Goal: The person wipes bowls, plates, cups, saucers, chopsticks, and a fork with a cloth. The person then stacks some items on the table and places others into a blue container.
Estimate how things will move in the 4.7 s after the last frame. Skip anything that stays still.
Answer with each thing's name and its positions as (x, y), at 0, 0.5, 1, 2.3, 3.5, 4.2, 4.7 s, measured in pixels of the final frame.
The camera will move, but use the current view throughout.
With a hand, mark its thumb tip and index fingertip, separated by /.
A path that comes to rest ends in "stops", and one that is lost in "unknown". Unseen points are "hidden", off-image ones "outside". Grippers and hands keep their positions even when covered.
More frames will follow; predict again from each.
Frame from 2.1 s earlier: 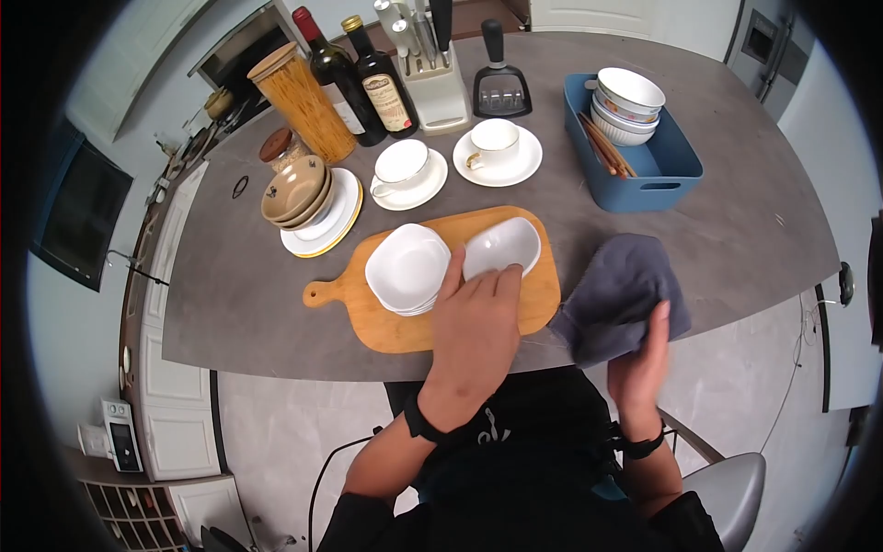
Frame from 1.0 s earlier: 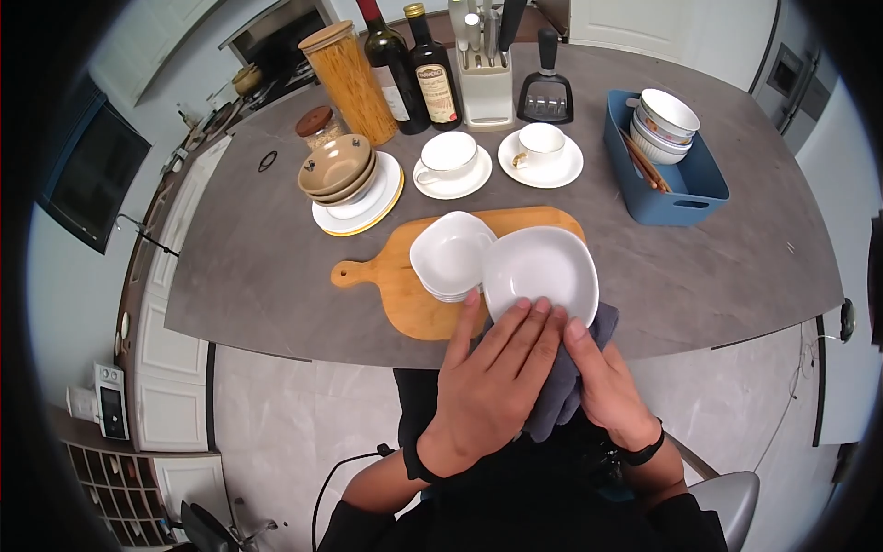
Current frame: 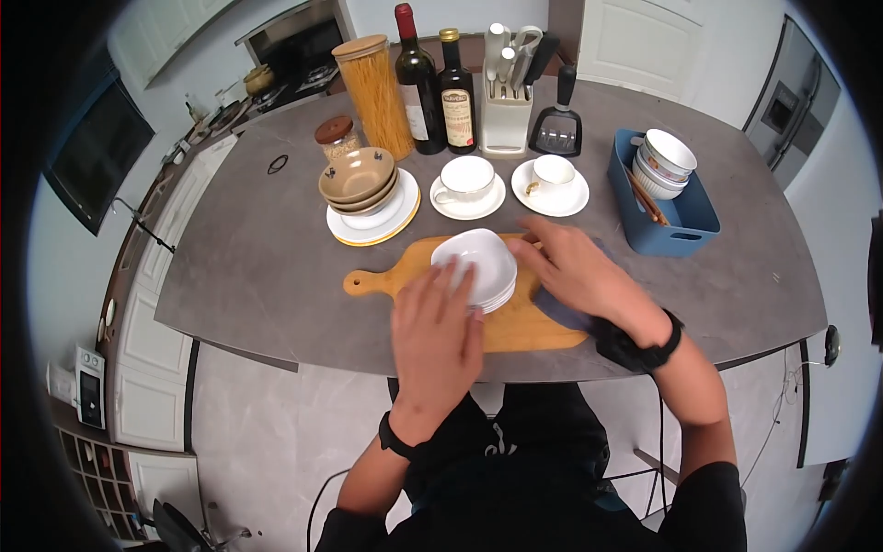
gray-purple cloth: (563, 306) (563, 306) (563, 306) (563, 306) (563, 306) (563, 306) (585, 286)
white square bowl: (475, 264) (480, 271) (693, 169) (678, 206) stops
stack of white square bowls: (483, 290) (480, 281) (688, 184) (672, 208) stops
bunch of wooden chopsticks: (646, 197) (646, 197) (646, 197) (648, 203) (463, 286) (522, 297) (492, 282)
left hand: (475, 315)/(482, 273) (469, 301)/(445, 259) (497, 316)/(460, 255) (448, 319)/(429, 280) (470, 292)/(489, 308) (507, 356)/(525, 362) (494, 328)/(510, 328)
right hand: (517, 243)/(531, 230) (495, 256)/(497, 253) (702, 163)/(692, 158) (627, 175)/(660, 195) (503, 357)/(513, 280) (554, 272)/(524, 269) (581, 292)/(576, 282)

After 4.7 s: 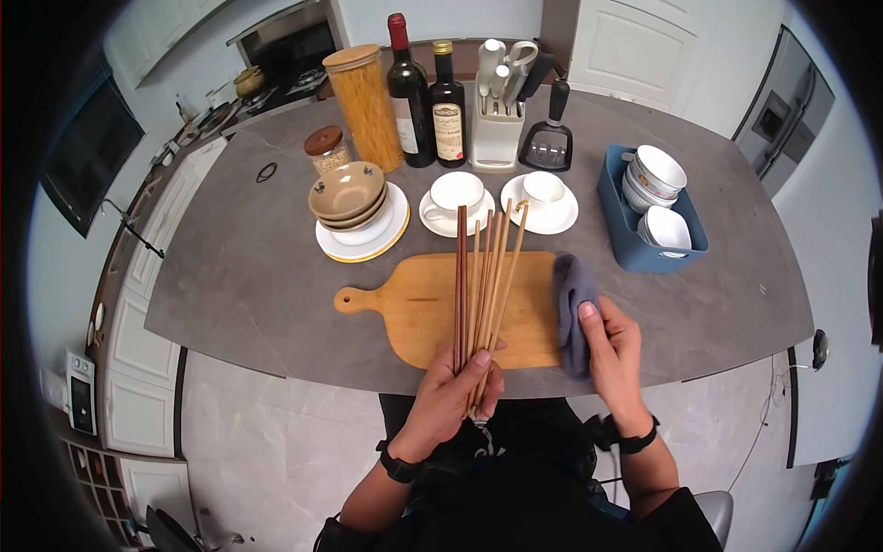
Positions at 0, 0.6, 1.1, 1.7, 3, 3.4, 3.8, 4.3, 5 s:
gray-purple cloth: (573, 306) (532, 284) (586, 225) (565, 279) (537, 314) (537, 314) (537, 314) (537, 314) (514, 310)
bunch of wooden chopsticks: (481, 304) (500, 361) (523, 324) (474, 298) (393, 380) (408, 397) (405, 402) (437, 375) (399, 361)
metal fork: hidden hidden hidden hidden hidden hidden hidden (487, 313) (439, 323)
left hand: (484, 350)/(500, 349) (514, 378)/(517, 392) (515, 389)/(519, 409) (479, 364)/(495, 380) (283, 314)/(313, 316) (308, 326)/(343, 328) (326, 329)/(360, 335) (464, 332)/(480, 318) (435, 336)/(443, 338)
right hand: (569, 315)/(565, 303) (543, 271)/(525, 272) (612, 195)/(584, 194) (596, 286)/(574, 281) (568, 283)/(584, 263) (628, 198)/(629, 207) (625, 215)/(628, 223) (509, 345)/(510, 356) (530, 336)/(523, 296)

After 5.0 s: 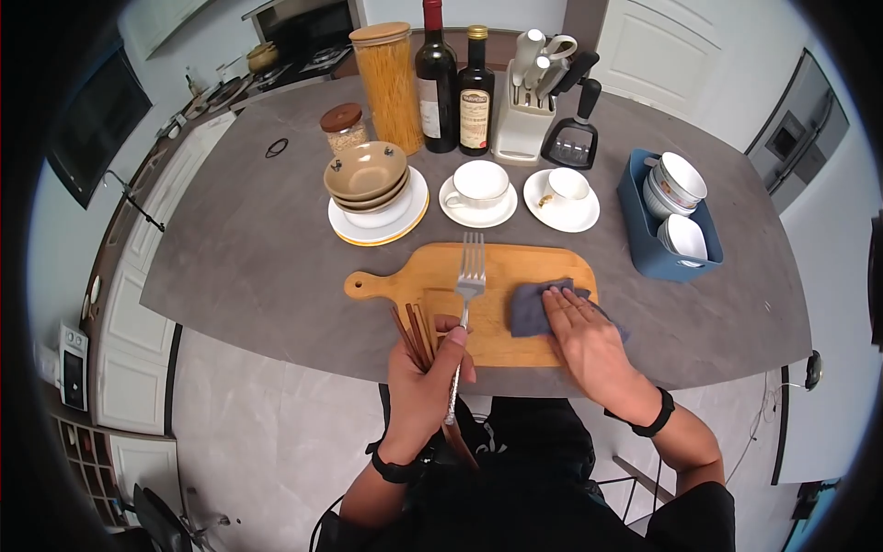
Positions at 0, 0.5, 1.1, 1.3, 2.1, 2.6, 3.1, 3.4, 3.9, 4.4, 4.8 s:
gray-purple cloth: (538, 308) (539, 293) (558, 309) (552, 320) (538, 297) (564, 309) (564, 309) (564, 309) (564, 309) (564, 309) (554, 307)
bunch of wooden chopsticks: (422, 356) (503, 358) (499, 364) (496, 364) (405, 376) (442, 368) (457, 360) (607, 228) (653, 199) (652, 210) (663, 228)
metal fork: (464, 317) (526, 279) (588, 238) (582, 240) (375, 321) (449, 327) (442, 346) (625, 247) hidden hidden hidden
left hand: (460, 331)/(466, 333) (518, 358)/(511, 354) (518, 362)/(513, 349) (517, 366)/(513, 362) (350, 302)/(389, 296) (400, 309)/(446, 302) (383, 307)/(437, 287) (518, 331)/(493, 269) (462, 327)/(436, 286) (447, 329)/(438, 300) (472, 330)/(467, 311)
right hand: (551, 335)/(548, 294) (550, 291)/(592, 240) (565, 292)/(545, 281) (558, 316)/(545, 303) (540, 324)/(552, 277) (492, 387)/(483, 382) (481, 416)/(479, 386) (618, 308)/(630, 305) (662, 223)/(670, 231) (652, 235)/(669, 232) (591, 322)/(601, 293)

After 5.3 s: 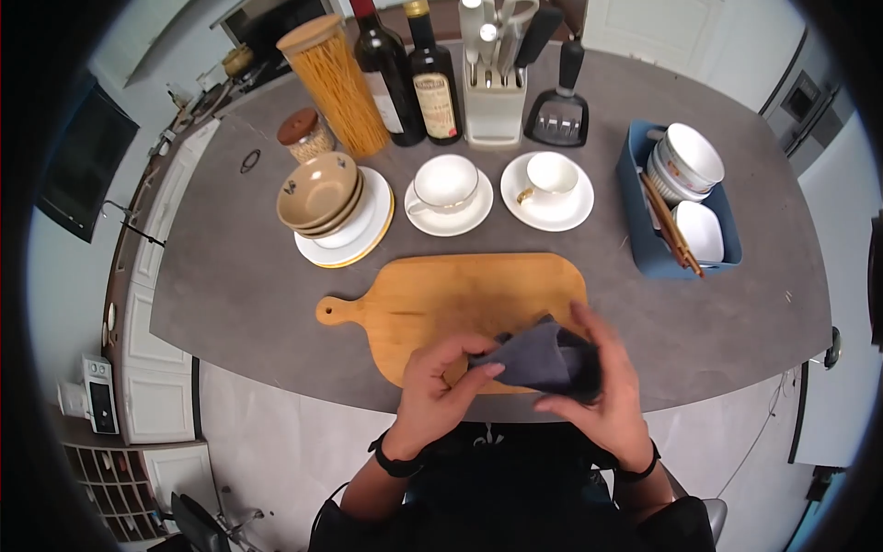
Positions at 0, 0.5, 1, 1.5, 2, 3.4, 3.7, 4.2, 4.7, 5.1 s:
gray-purple cloth: (541, 359) (530, 373) (548, 395) (492, 228) (488, 342) (490, 315) (492, 312) (487, 259) (494, 324) (488, 316)
left hand: (496, 374)/(488, 354) (494, 412)/(484, 391) (376, 396)/(371, 383) (308, 325)/(298, 273) (410, 430)/(423, 414) (409, 276)/(399, 258) (409, 281)/(399, 266) (369, 305)/(357, 296) (446, 384)/(455, 343) (525, 383)/(504, 316)
right hand: (537, 397)/(570, 323) (588, 364)/(600, 344) (774, 291)/(770, 224) (737, 165)/(717, 144) (578, 434)/(578, 408) (573, 287)/(584, 262) (570, 283)/(583, 266) (601, 282)/(618, 273) (583, 319)/(600, 302) (575, 285)/(589, 287)

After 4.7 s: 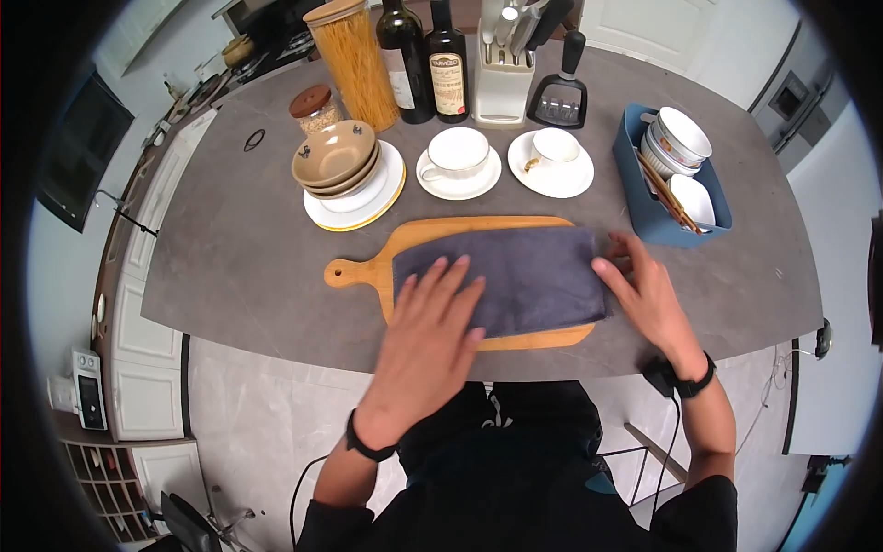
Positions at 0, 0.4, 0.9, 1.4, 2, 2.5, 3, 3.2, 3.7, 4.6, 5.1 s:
gray-purple cloth: (508, 280) (496, 277) (449, 288) (427, 284) (446, 305) (517, 392) (580, 315) (568, 314) (595, 296) (559, 252) (522, 363)
brown patterned bowl: (333, 153) (333, 153) (333, 153) (333, 153) (333, 153) (333, 153) (333, 149) (335, 149) (334, 156) (479, 252) (506, 254)
left hand: (466, 333)/(475, 288) (543, 332)/(520, 267) (410, 258)/(446, 243) (345, 266)/(356, 241) (439, 304)/(389, 241) (517, 377)/(514, 342) (337, 182)/(344, 159) (334, 185)/(341, 170) (322, 210)/(317, 189) (452, 315)/(440, 298) (509, 330)/(520, 303)
right hand: (594, 270)/(608, 257) (584, 241)/(597, 244) (481, 263)/(475, 241) (454, 343)/(450, 270) (461, 315)/(464, 296) (543, 388)/(508, 348) (627, 319)/(591, 294) (616, 308)/(580, 292) (631, 326)/(604, 283) (547, 265)/(528, 223) (540, 304)/(509, 291)

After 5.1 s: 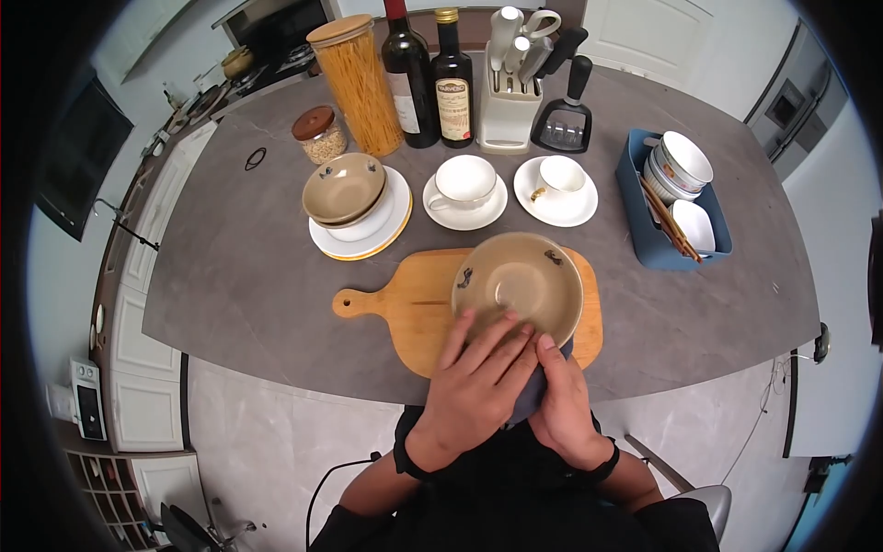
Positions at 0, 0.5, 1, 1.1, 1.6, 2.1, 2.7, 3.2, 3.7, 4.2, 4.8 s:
gray-purple cloth: (531, 393) (554, 399) (505, 333) (498, 337) (588, 294) (535, 335) (643, 349) (652, 366) (638, 369) (666, 343) (537, 292)
brown patterned bowl: (516, 290) (466, 330) (465, 336) (461, 327) (492, 345) (534, 392) (545, 290) (571, 288) stops
brown patterned bowl: (342, 188) (342, 188) (342, 188) (342, 188) (342, 188) (342, 188) (342, 188) (342, 188) (344, 186) (345, 203) (493, 364)
left hand: (520, 366)/(530, 340) (393, 326)/(448, 293) (418, 337)/(450, 296) (463, 364)/(433, 283) (475, 376)/(459, 291) (528, 388)/(520, 330) (520, 275)/(530, 278) (556, 291)/(530, 256) (341, 220)/(349, 194) (355, 242)/(346, 223) (483, 433)/(465, 395)
right hand: (549, 339)/(518, 324) (580, 356)/(553, 346) (531, 393)/(498, 351) (504, 409)/(484, 358) (663, 292)/(606, 261) (536, 359)/(538, 300) (693, 334)/(647, 314) (721, 410)/(673, 354) (693, 361)/(662, 332) (703, 387)/(686, 336) (536, 298)/(485, 274)

